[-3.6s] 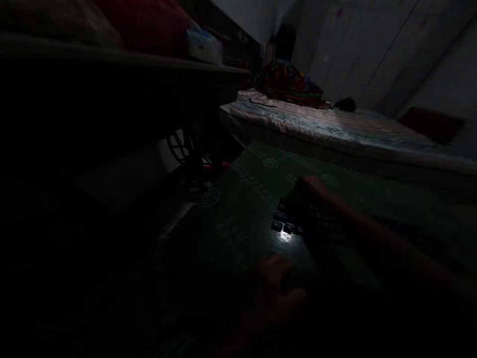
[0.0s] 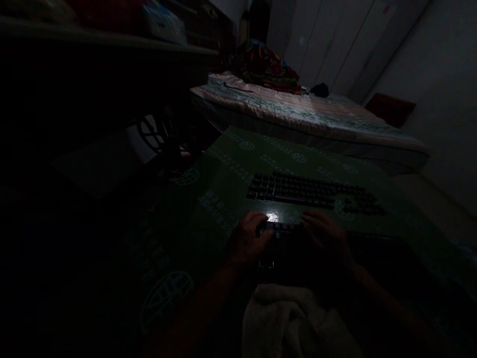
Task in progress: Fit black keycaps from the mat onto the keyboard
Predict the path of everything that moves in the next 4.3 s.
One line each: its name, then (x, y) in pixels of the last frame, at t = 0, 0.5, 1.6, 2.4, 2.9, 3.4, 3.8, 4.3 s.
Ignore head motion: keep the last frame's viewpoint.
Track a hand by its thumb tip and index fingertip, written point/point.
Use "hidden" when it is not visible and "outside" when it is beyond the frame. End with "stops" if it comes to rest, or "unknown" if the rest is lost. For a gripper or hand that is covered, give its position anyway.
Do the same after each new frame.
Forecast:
black keycap: hidden hidden (285, 199) (282, 227) (283, 227) (288, 227) (293, 227) hidden
left hand: (269, 232)/(269, 221) (269, 234)/(268, 221) (272, 235)/(270, 223) (274, 233)/(271, 225) (274, 233)/(271, 224) (274, 232)/(272, 226) (275, 234)/(270, 221) (278, 232)/(274, 223)
right hand: (303, 226)/(297, 221) (295, 187)/(291, 188) (287, 208)/(282, 211) (290, 245)/(282, 238) (290, 245)/(281, 236) (287, 246)/(282, 234) (312, 232)/(306, 228) (305, 192)/(299, 194)

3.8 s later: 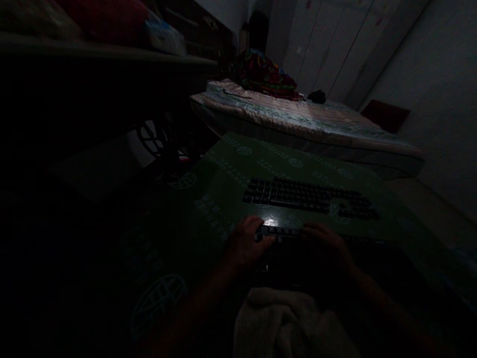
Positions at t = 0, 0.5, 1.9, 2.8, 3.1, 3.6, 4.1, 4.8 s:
black keycap: hidden hidden (289, 218) (285, 229) (286, 231) hidden hidden hidden
left hand: (269, 238)/(265, 225) (273, 237)/(269, 227) (276, 238)/(271, 228) (278, 237)/(272, 229) (277, 237)/(272, 229) (278, 236)/(271, 228) (280, 240)/(274, 234) (281, 242)/(273, 235)
right hand: (305, 236)/(300, 233) (299, 196)/(294, 199) (295, 232)/(288, 233) (288, 242)/(284, 242) (290, 248)/(282, 244) (293, 241)/(287, 234) (289, 180)/(285, 180) (281, 181)/(281, 182)

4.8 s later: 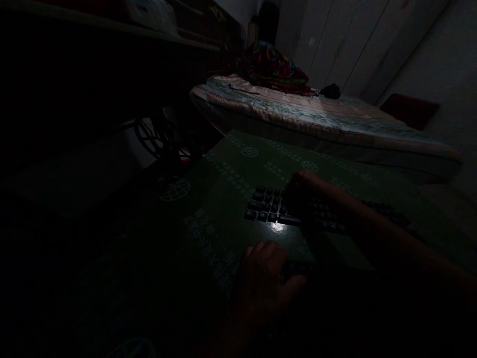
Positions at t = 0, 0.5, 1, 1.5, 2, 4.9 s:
black keycap: (292, 184) (303, 193) (313, 264) (312, 265) hidden hidden
left hand: (298, 278)/(286, 267) (300, 275)/(290, 262) (301, 270)/(291, 259) (301, 268)/(291, 261) (299, 269)/(290, 260) (297, 275)/(289, 266)
right hand: (294, 189)/(293, 189) (307, 205)/(301, 207) (321, 286)/(311, 276) (319, 286)/(307, 277) (321, 303)/(308, 288) unknown

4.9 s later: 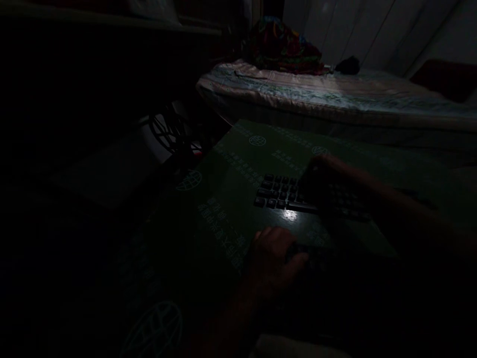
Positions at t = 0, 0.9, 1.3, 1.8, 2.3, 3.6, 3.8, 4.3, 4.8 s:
black keycap: hidden hidden hidden hidden (319, 178) (316, 166) (324, 178) (347, 252) (341, 251)
left hand: (304, 258)/(297, 249) (306, 252)/(299, 245) (306, 251)/(299, 244) (305, 250)/(299, 244) (300, 249)/(295, 243) (297, 252)/(295, 244) (299, 251)/(295, 244) (303, 248)/(297, 242) (303, 249)/(297, 243)

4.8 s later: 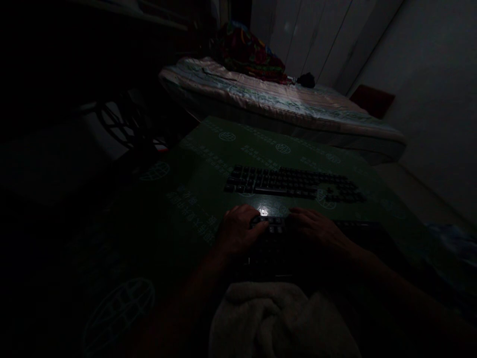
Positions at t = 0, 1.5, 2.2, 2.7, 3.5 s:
black keycap: hidden (282, 167) (279, 165) (285, 159) (295, 214)
right hand: (296, 231)/(287, 230) (288, 168)/(283, 167) (282, 170)/(281, 170) (288, 169)/(285, 171) (302, 230)/(296, 229)

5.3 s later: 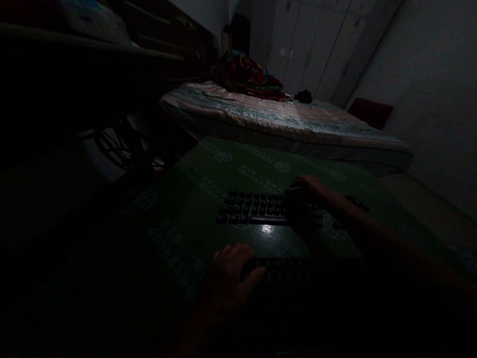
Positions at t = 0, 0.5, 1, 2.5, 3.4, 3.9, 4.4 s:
black keycap: (289, 192) (291, 189) (293, 186) (315, 261) hidden hidden hidden

